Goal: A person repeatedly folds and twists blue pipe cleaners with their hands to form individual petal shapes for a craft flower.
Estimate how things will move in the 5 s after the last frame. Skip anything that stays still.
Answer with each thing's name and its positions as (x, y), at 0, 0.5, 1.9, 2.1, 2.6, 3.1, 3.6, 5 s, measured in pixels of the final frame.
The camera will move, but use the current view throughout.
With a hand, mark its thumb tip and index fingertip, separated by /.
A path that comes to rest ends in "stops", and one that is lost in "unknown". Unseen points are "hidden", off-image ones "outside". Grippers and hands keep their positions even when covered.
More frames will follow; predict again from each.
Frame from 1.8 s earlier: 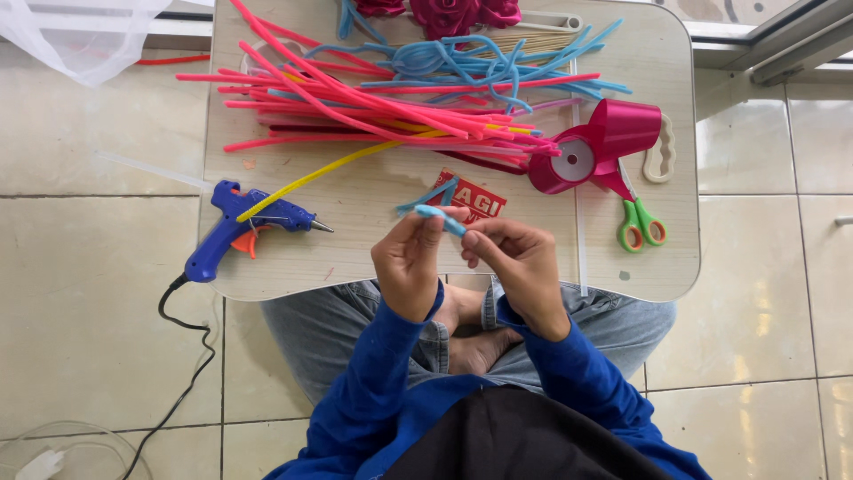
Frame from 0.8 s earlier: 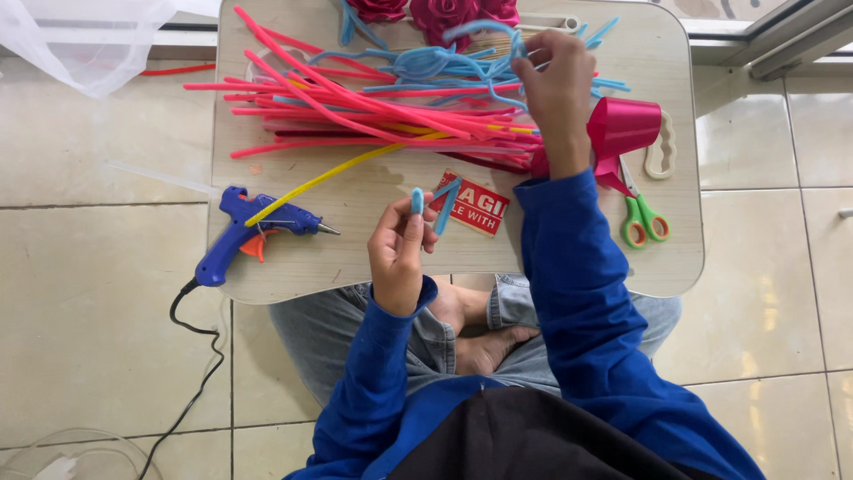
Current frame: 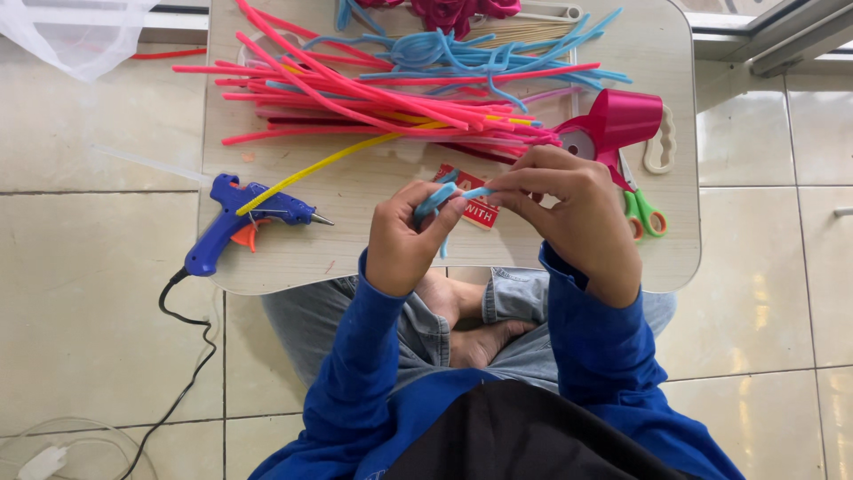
light blue pipe cleaner: (429, 204) (400, 171) (393, 188) (415, 207) (423, 241) (433, 243) (447, 244) (430, 218)
light blue pipe cleaner: (464, 196) (445, 187) (460, 188) (466, 204) (474, 220) (475, 222) (482, 219) (475, 211)
left hand: (464, 202)/(465, 198) (428, 175)/(434, 175) (432, 189)/(423, 165) (471, 229)/(450, 177) (462, 227)/(461, 212) (456, 225)/(458, 226) (472, 231)/(472, 225) (460, 214)/(456, 209)
right hand: (488, 196)/(485, 188) (462, 223)/(463, 206) (488, 210)/(496, 200) (492, 219)/(501, 206) (492, 228)/(503, 219) (494, 225)/(502, 224) (493, 222)/(492, 210) (488, 208)/(493, 199)

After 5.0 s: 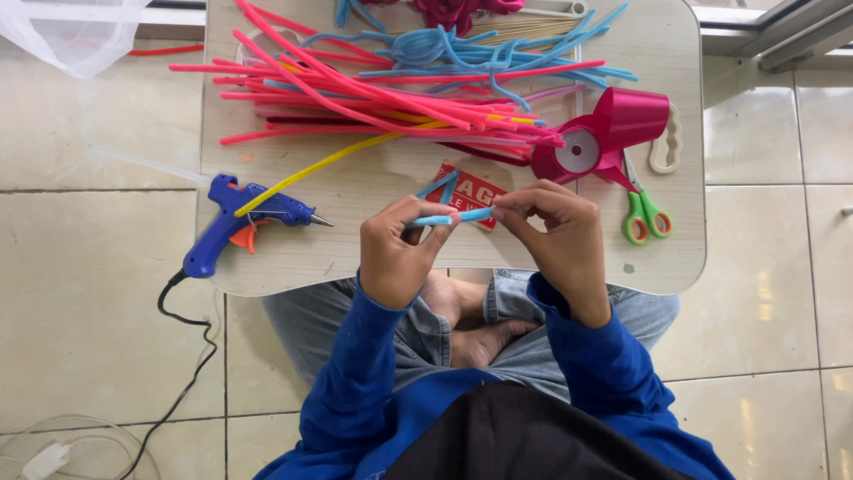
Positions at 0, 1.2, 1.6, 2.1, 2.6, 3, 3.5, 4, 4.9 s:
light blue pipe cleaner: (429, 221) (415, 212) (407, 204) (445, 221) (442, 221) (448, 225) (451, 215) (468, 218) (447, 227)
light blue pipe cleaner: (475, 215) (476, 209) (468, 219) (469, 255) (475, 206) (480, 211) (506, 187) (487, 201) (466, 215)
left hand: (459, 217)/(455, 212) (452, 205)/(448, 200) (445, 200)/(444, 202) (476, 226)/(473, 225) (473, 226)/(469, 222) (473, 225)/(470, 224) (438, 220)/(456, 222) (463, 226)/(442, 202) (465, 219)/(461, 223)
right hand: (488, 211)/(493, 202) (493, 213)/(504, 201) (484, 233)/(494, 224) (473, 242)/(462, 211) (472, 207)/(478, 183) (482, 203)/(488, 178) (520, 171)/(532, 148) (491, 191)/(503, 173) (478, 203)/(479, 193)

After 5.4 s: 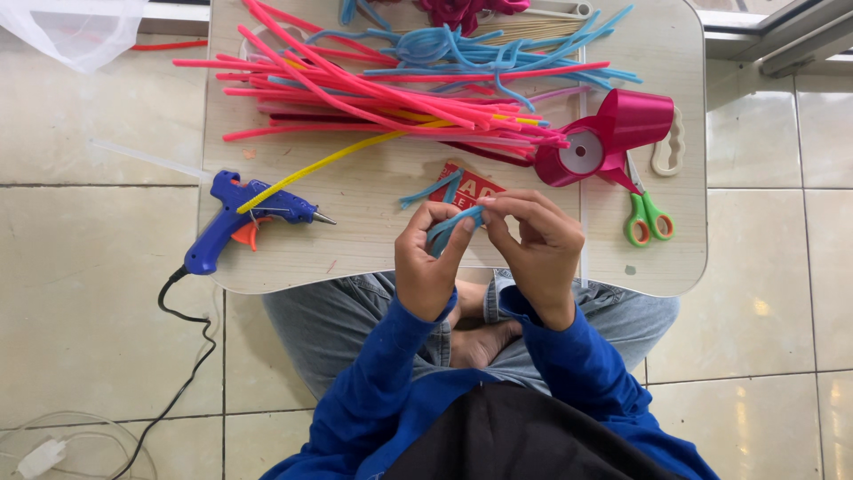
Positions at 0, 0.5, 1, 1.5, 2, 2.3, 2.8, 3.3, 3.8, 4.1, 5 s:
light blue pipe cleaner: (446, 229) (440, 230) (437, 231) (440, 225) (444, 221) (467, 220) (467, 226) (467, 219) (462, 224) (462, 230) (449, 237)
light blue pipe cleaner: (467, 216) (456, 217) (453, 219) (464, 224) (468, 229) (475, 231) (476, 234) (475, 226) (472, 224) (472, 227) (457, 233)
left hand: (470, 216)/(464, 220) (467, 215)/(459, 219) (465, 218)/(457, 222) (456, 217)/(450, 221) (457, 218)/(453, 220) (462, 220)/(456, 213) (471, 229)/(465, 214) (469, 220)/(466, 220) (475, 236)/(464, 222) (460, 248)/(456, 236) (462, 235)/(462, 232)
right hand: (480, 206)/(481, 202) (478, 212)/(465, 203) (474, 216)/(466, 210) (474, 221)/(469, 207) (474, 223)/(478, 197) (471, 224)/(478, 202) (464, 234)/(473, 203) (469, 228)/(477, 201) (469, 226)/(470, 207) (470, 230)/(472, 209) (469, 232)/(458, 224)

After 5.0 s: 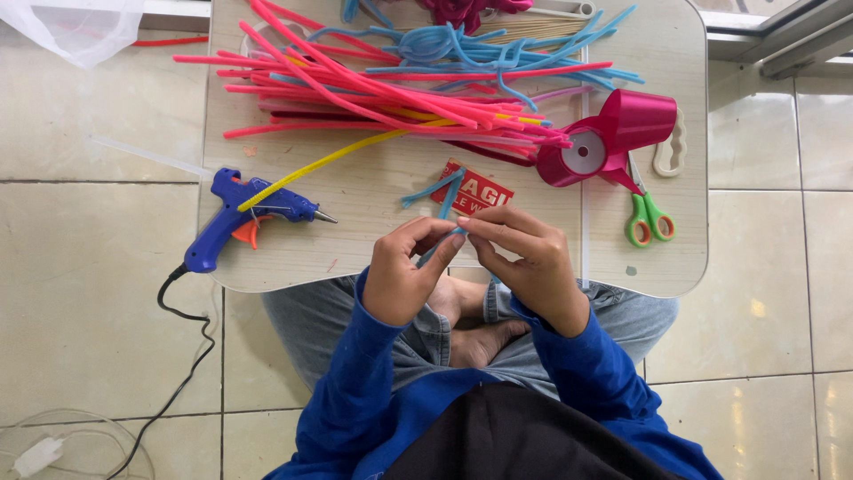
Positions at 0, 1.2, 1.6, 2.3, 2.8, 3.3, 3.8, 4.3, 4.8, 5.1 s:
light blue pipe cleaner: (450, 237) (463, 231) (464, 226) (459, 224) (431, 240) (447, 234) (463, 233) (475, 237) (455, 239) (461, 241)
light blue pipe cleaner: (458, 233) (467, 227) (470, 221) (465, 220) (436, 244) (453, 238) (469, 240) (480, 242) (460, 243) (465, 246)
light blue pipe cleaner: (435, 187) (435, 187) (435, 187) (435, 187) (435, 187) (432, 199) (430, 202) (462, 179) (519, 176) (510, 203)
left hand: (464, 236)/(464, 232) (467, 242)/(466, 234) (469, 242)/(468, 232) (466, 236)/(463, 217) (412, 230)/(412, 227) (429, 222)/(422, 218) (455, 221)/(452, 213) (468, 229)/(464, 223) (441, 223)/(438, 223) (452, 229)/(455, 216)
right hand: (471, 233)/(460, 225) (478, 214)/(472, 217) (476, 210)/(476, 205) (464, 225)/(471, 213) (473, 182)/(465, 165) (456, 201)/(456, 192) (454, 216)/(454, 210) (475, 196)/(471, 194) (528, 171)/(530, 161) (508, 201)/(508, 183)

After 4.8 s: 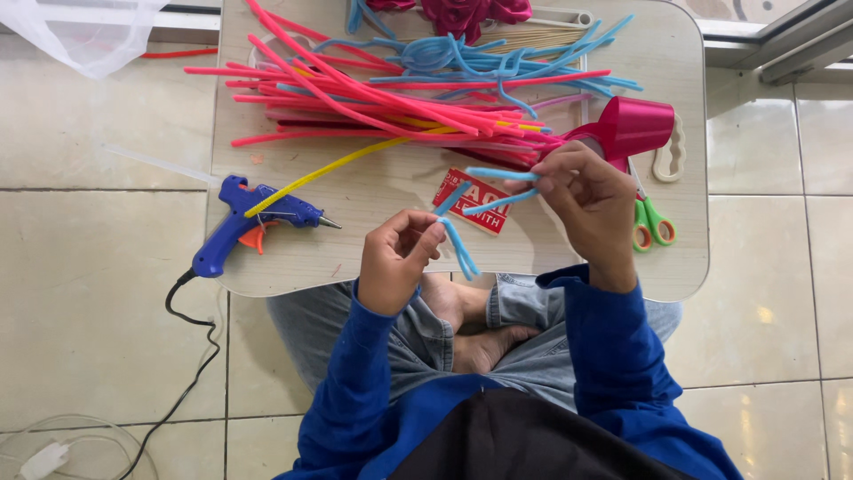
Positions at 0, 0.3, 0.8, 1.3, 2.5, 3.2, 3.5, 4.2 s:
light blue pipe cleaner: (456, 243) (463, 245) (482, 248) (485, 244) (467, 227) (465, 235) (476, 239) (464, 243)
light blue pipe cleaner: (461, 247) (467, 249) (487, 251) (489, 246) (471, 234) (469, 242) (481, 246) (466, 249)
light blue pipe cleaner: (517, 180) (508, 206) (478, 215) (469, 225) (458, 210) (458, 218) (469, 216) (457, 223)
left hand: (442, 227)/(440, 227) (453, 233)/(456, 220) (473, 246)/(461, 214) (473, 238)/(468, 219) (458, 211)/(452, 205) (449, 211)/(451, 211) (467, 213)/(463, 213) (452, 220)/(451, 222)
right hand: (526, 176)/(529, 166) (508, 205)/(508, 188) (482, 206)/(488, 197) (471, 220)/(464, 211) (461, 231)/(458, 212) (461, 240)/(456, 224) (472, 222)/(468, 209) (465, 227)/(464, 214)

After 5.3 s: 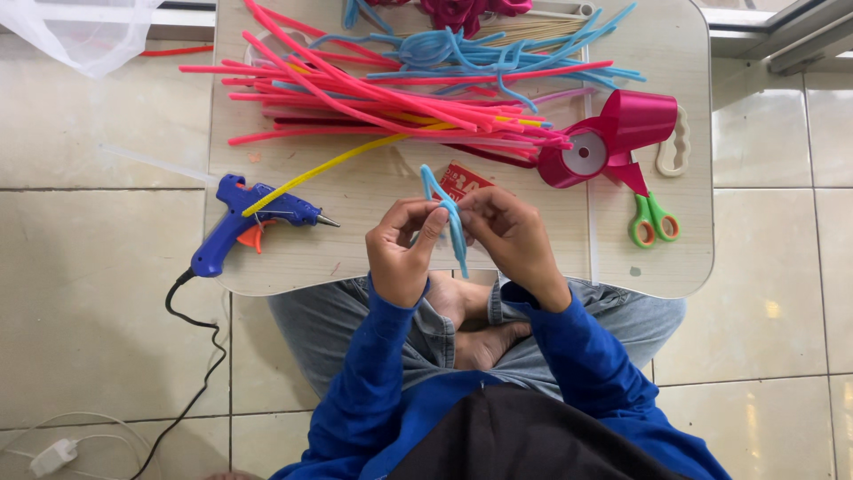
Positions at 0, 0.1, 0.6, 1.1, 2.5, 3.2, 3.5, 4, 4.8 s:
light blue pipe cleaner: (456, 233) (452, 234) (464, 257) (461, 250) (473, 255) (474, 249) (477, 246) (484, 243) (473, 242)
light blue pipe cleaner: (460, 239) (456, 240) (461, 262) (463, 255) (474, 260) (478, 252) (482, 252) (489, 250) (478, 246)
light blue pipe cleaner: (452, 216) (448, 214) (438, 251) (446, 240) (447, 238) (462, 224) (465, 222) (475, 217) (470, 223)
light blue pipe cleaner: (432, 183) (440, 182) (467, 210) (476, 196) (467, 223) (470, 219) (474, 217) stops
left hand: (446, 211)/(443, 210) (448, 211)/(442, 209) (474, 236)/(469, 236) (460, 233)/(452, 231) (479, 235)/(464, 224) (475, 237)/(464, 208) (468, 232)/(466, 207) (469, 221)/(471, 203) (482, 232)/(472, 212)
right hand: (459, 217)/(456, 204) (470, 214)/(466, 200) (462, 210)/(468, 189) (486, 195)/(487, 180) (471, 221)/(466, 211) (468, 232)/(466, 207) (469, 232)/(470, 200) (474, 222)/(485, 192) (477, 213)/(478, 208)

